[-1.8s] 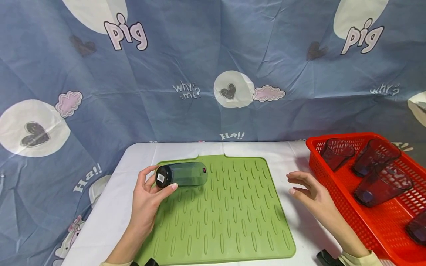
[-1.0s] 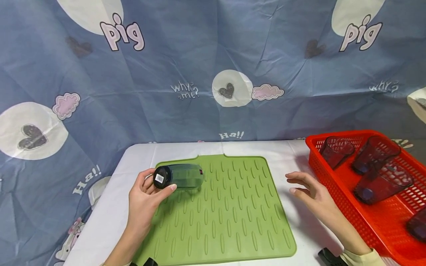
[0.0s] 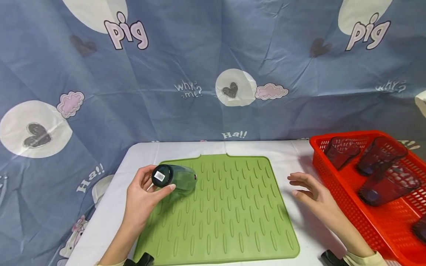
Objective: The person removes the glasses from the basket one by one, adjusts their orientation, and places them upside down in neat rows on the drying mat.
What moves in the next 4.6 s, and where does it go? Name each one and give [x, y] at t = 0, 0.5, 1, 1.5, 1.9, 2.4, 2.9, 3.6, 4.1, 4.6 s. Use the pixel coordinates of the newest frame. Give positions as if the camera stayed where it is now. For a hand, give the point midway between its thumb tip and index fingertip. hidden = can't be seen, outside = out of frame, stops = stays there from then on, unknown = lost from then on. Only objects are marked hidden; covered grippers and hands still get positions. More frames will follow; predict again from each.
blue translucent glass: [175, 177] [169, 176] [162, 176] [164, 171] [166, 167] [167, 167] stops
left hand: [161, 177] [158, 174] [151, 170] [152, 161] [155, 158] [157, 158] stops

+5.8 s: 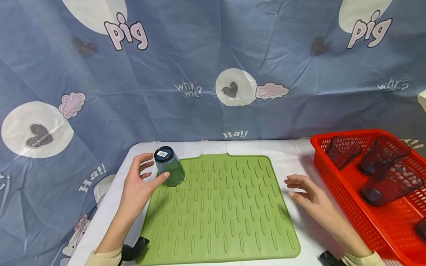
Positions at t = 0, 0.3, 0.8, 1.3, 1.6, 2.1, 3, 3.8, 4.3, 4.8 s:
left hand: [157, 163] [160, 166] [187, 179] [199, 190] [196, 187] [194, 187] [199, 192] stops
right hand: [283, 185] [284, 185] [285, 184] [284, 184] [282, 186] [285, 183] [288, 187] [296, 187] [302, 186] [307, 185]

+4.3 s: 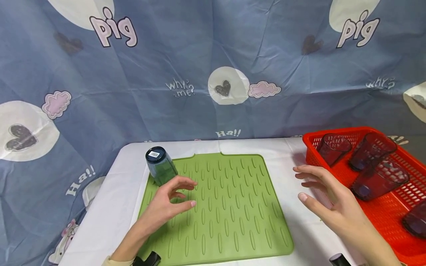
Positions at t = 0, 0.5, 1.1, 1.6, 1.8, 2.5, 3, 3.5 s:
right hand: [295, 184] [300, 183] [310, 177] [323, 177] [329, 178] [343, 183] [359, 182] [379, 182]

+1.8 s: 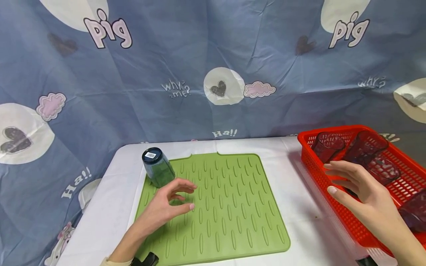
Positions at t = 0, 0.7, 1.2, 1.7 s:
right hand: [323, 176] [336, 180] [352, 179] [371, 179]

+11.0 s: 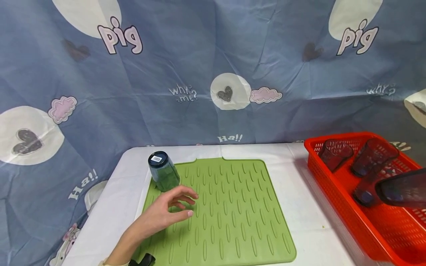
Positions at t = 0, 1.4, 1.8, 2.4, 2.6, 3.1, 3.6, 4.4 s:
blue translucent glass: hidden hidden hidden hidden [370, 173] [354, 173] [343, 173] [326, 173]

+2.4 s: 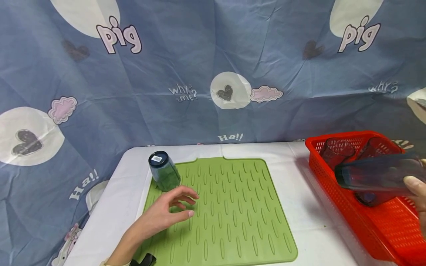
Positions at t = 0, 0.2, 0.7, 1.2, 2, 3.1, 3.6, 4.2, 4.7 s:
blue translucent glass: hidden [372, 172] [356, 172] [344, 173] [327, 173] [300, 172] [289, 175] [274, 184] [266, 190]
left hand: [192, 204] [191, 203] [191, 203] [190, 202] [190, 202] [201, 204] [207, 203] stops

